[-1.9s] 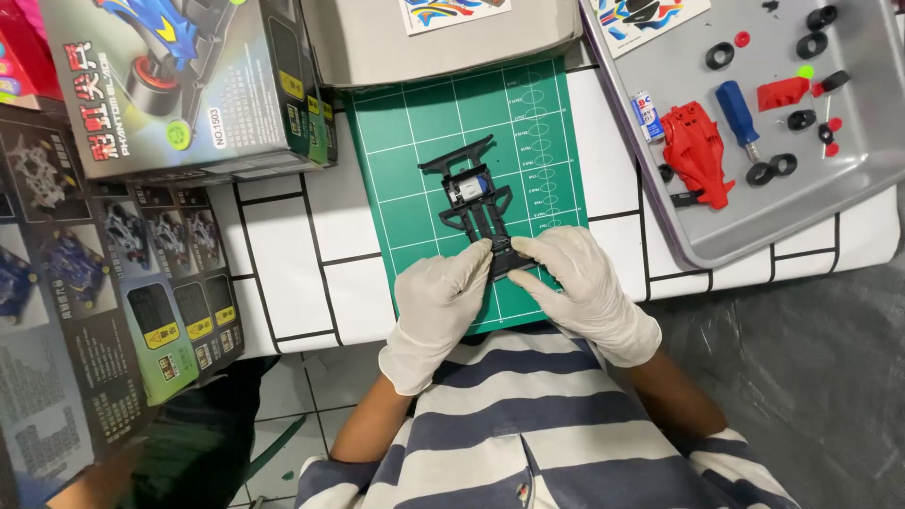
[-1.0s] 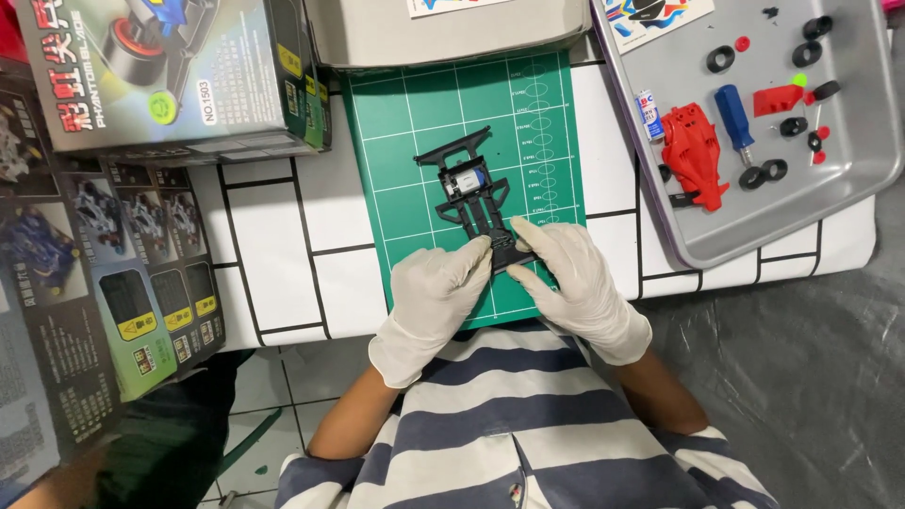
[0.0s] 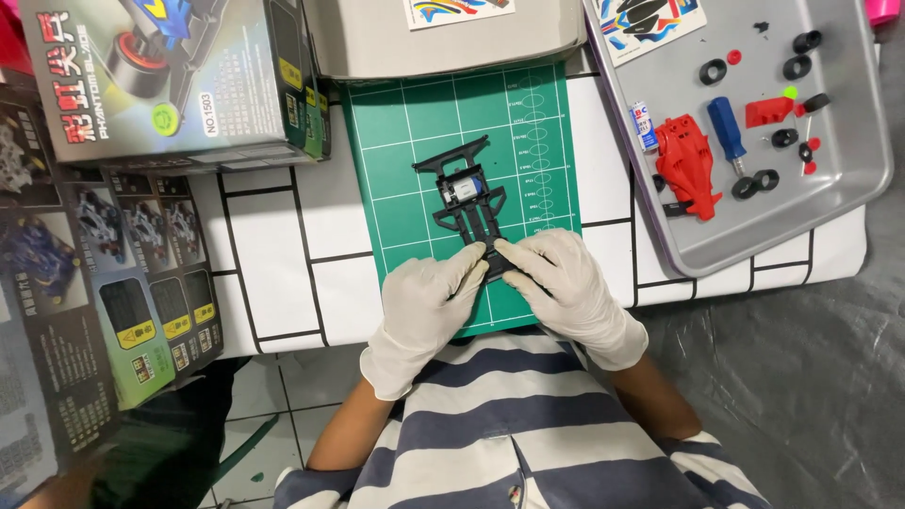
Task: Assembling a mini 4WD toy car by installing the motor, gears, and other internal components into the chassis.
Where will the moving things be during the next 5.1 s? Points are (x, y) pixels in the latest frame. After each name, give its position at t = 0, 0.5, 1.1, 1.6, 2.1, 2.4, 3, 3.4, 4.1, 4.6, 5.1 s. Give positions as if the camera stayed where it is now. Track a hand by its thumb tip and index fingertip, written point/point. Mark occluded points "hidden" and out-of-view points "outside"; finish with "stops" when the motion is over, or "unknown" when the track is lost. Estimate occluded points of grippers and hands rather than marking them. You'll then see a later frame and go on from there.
small red plastic spoiler: (769, 112) (769, 112) (769, 112) (769, 112) (769, 112) (769, 112) (769, 112) (796, 105) (702, 175) (669, 189) (684, 185)
left hand: (477, 260)/(477, 259) (481, 259)/(479, 250) (488, 264)/(478, 253) (506, 303)/(477, 230) (500, 304)/(478, 236) (500, 297)/(477, 233) (498, 295)/(480, 238) (497, 298)/(477, 239) (494, 291)/(479, 238) (489, 289)/(477, 239) (474, 282)/(466, 236)
right hand: (504, 270)/(496, 245) (514, 263)/(508, 230) (700, 238)/(697, 210) (779, 201)/(800, 157) (836, 173)/(811, 151) (828, 146)/(814, 121) (830, 139)/(804, 94) (839, 112)/(817, 95) (718, 181)/(686, 170) (691, 195)/(667, 172) (698, 201)/(692, 177)

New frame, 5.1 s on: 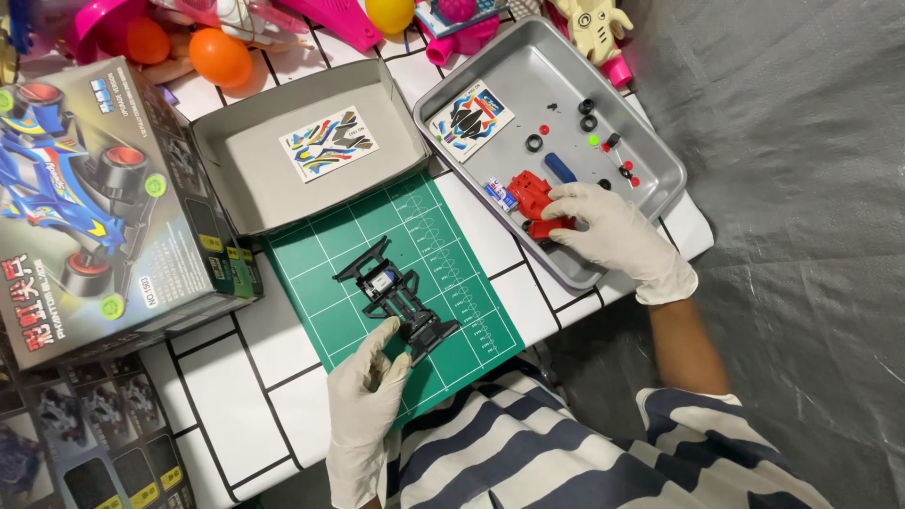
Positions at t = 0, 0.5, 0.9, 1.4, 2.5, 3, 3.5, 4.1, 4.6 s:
blue and white AA battery: (502, 192) (502, 192) (502, 192) (502, 192) (502, 192) (497, 186) (513, 181) (515, 198) (407, 291)
small red plastic spoiler: (549, 226) (539, 184) (536, 171) (536, 195) hidden hidden hidden hidden (529, 174)
left hand: (407, 356)/(390, 321) (405, 357)/(392, 324) (402, 356)/(390, 325) (396, 352)/(378, 322) (376, 346)/(351, 318) (373, 349)/(347, 325) (440, 364)/(366, 332) (416, 356)/(384, 343) (423, 356)/(358, 333)
right hand: (554, 234)/(543, 219) (552, 172)/(535, 179) (534, 177)/(513, 176) (538, 205)/(519, 188) (511, 223)/(479, 178) (497, 211)/(477, 177) (510, 214)/(503, 173) (512, 197)/(496, 187) (384, 287)/(386, 268)

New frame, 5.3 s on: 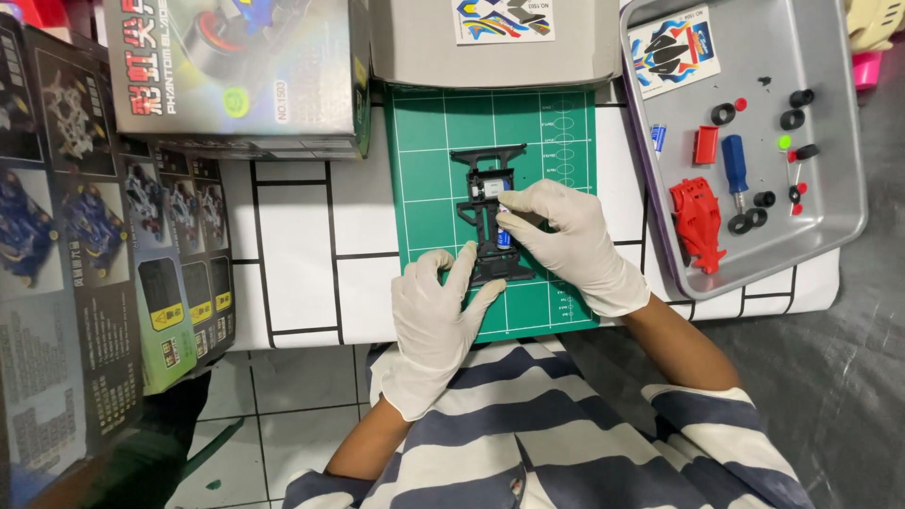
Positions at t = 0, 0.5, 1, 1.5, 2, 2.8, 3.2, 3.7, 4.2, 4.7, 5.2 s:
left hand: (501, 282)/(473, 247) (502, 284)/(473, 245) (498, 286)/(472, 250) (499, 287)/(470, 251) (500, 282)/(471, 253) (479, 267)/(448, 238) (507, 292)/(478, 254) (480, 264)/(456, 246) (502, 283)/(469, 246) (511, 287)/(474, 250) (486, 280)/(468, 255)
right hand: (495, 210)/(497, 198) (502, 217)/(497, 202) (492, 223)/(494, 202) (492, 228)/(495, 205) (492, 233)/(500, 201) (504, 224)/(504, 206) (500, 217)/(495, 202) (501, 210)/(495, 203) (493, 215)/(498, 204) (489, 224)/(497, 202) (488, 223)/(499, 201)

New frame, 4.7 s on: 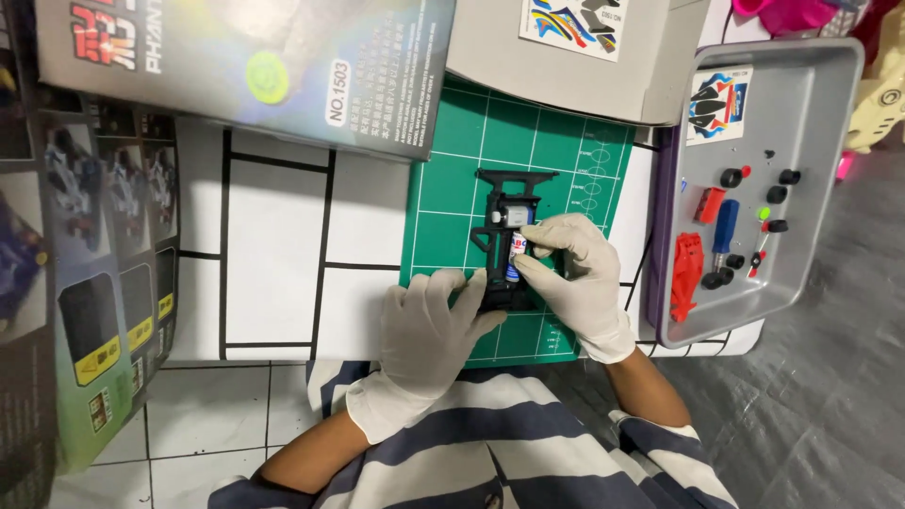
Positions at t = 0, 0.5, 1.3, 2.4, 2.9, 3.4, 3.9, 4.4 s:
left hand: (508, 316)/(480, 273) (490, 309)/(477, 280) (504, 302)/(482, 273) (505, 237)/(527, 201) (503, 223)/(506, 211) (499, 222)/(502, 208) (512, 225)/(520, 193) (504, 224)/(506, 215)
right hand: (510, 255)/(526, 235) (510, 255)/(528, 234) (510, 251)/(526, 230) (521, 262)/(537, 234) (507, 272)/(531, 234) (508, 274)/(527, 242) (506, 271)/(523, 240) (533, 261)/(525, 253)

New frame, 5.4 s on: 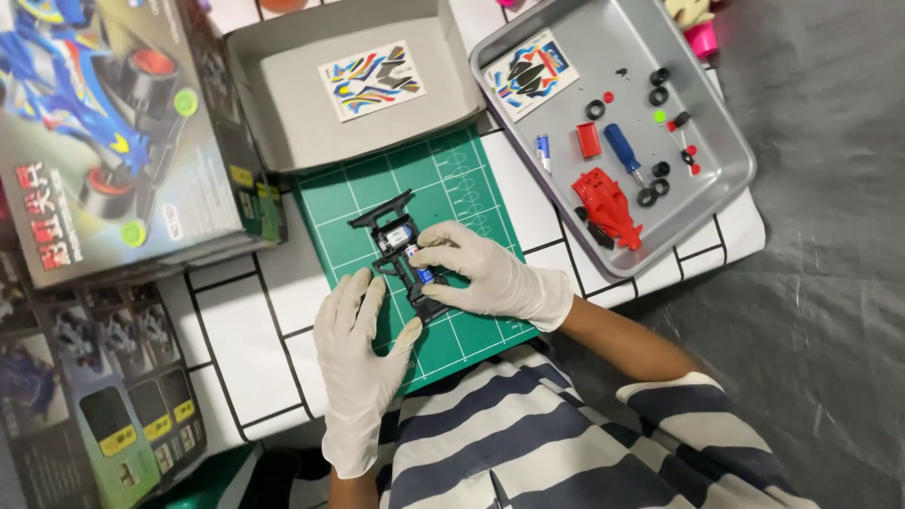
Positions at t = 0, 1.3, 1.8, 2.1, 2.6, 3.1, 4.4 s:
blue and white AA battery: (543, 153) (543, 153) (543, 153) (543, 153) (543, 153) (543, 153) (494, 226)
left hand: (419, 319)/(381, 282) (444, 322)/(410, 279) (438, 319)/(407, 281) (438, 320)/(408, 280) (438, 324)/(406, 283) (439, 328)/(407, 286) (450, 344)/(352, 269)
right hand: (423, 287)/(411, 259) (654, 186)/(650, 161) (690, 157)/(690, 118) (718, 148)/(709, 120) (691, 142)/(681, 123) (698, 165)/(685, 140) (481, 237)/(472, 198)

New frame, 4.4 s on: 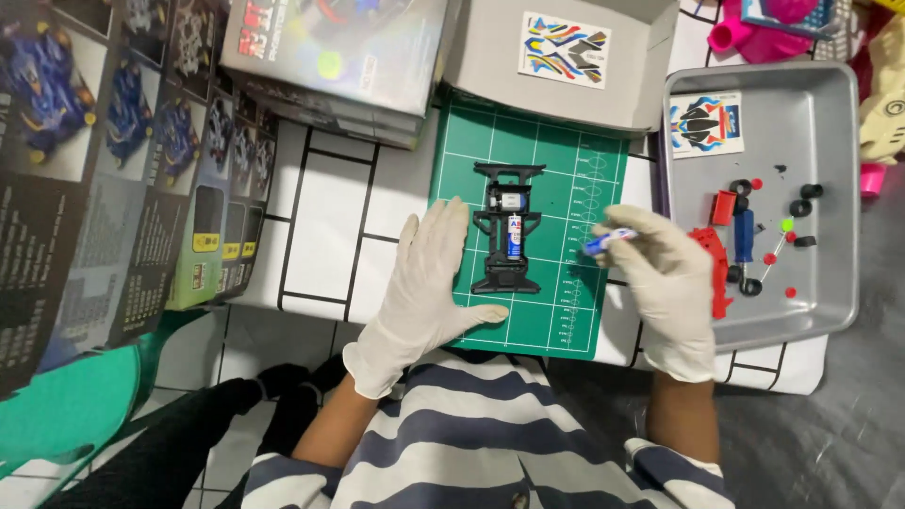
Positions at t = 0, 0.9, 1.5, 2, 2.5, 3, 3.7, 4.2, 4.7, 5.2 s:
black toy car chassis with motor: (506, 229) (504, 227) (503, 226) (511, 243) (543, 262) (548, 233) (542, 176) stops
blue and white AA battery: (515, 235) (515, 235) (515, 235) (517, 243) (539, 252) (538, 231) (531, 175) stops
blue and white AA battery: (608, 240) (504, 233) (501, 232) (506, 251) (540, 265) (548, 234) (544, 175) stops
left hand: (511, 323)/(465, 207) (511, 306)/(486, 199) (512, 303)/(485, 198) (530, 344)/(477, 230) (537, 257)/(532, 218) (557, 213)/(533, 204) (528, 141)/(537, 130) (509, 151)/(516, 137) (526, 145)/(531, 131) (524, 148)/(530, 133)
right hand: (605, 243)/(615, 204) (504, 259)/(499, 252) (498, 249)/(493, 248) (535, 303)/(534, 299) (568, 302)/(568, 286) (556, 274)/(575, 230) (554, 168)/(574, 136) (560, 164)/(566, 136) (558, 165)/(560, 143) (554, 167)/(557, 146)

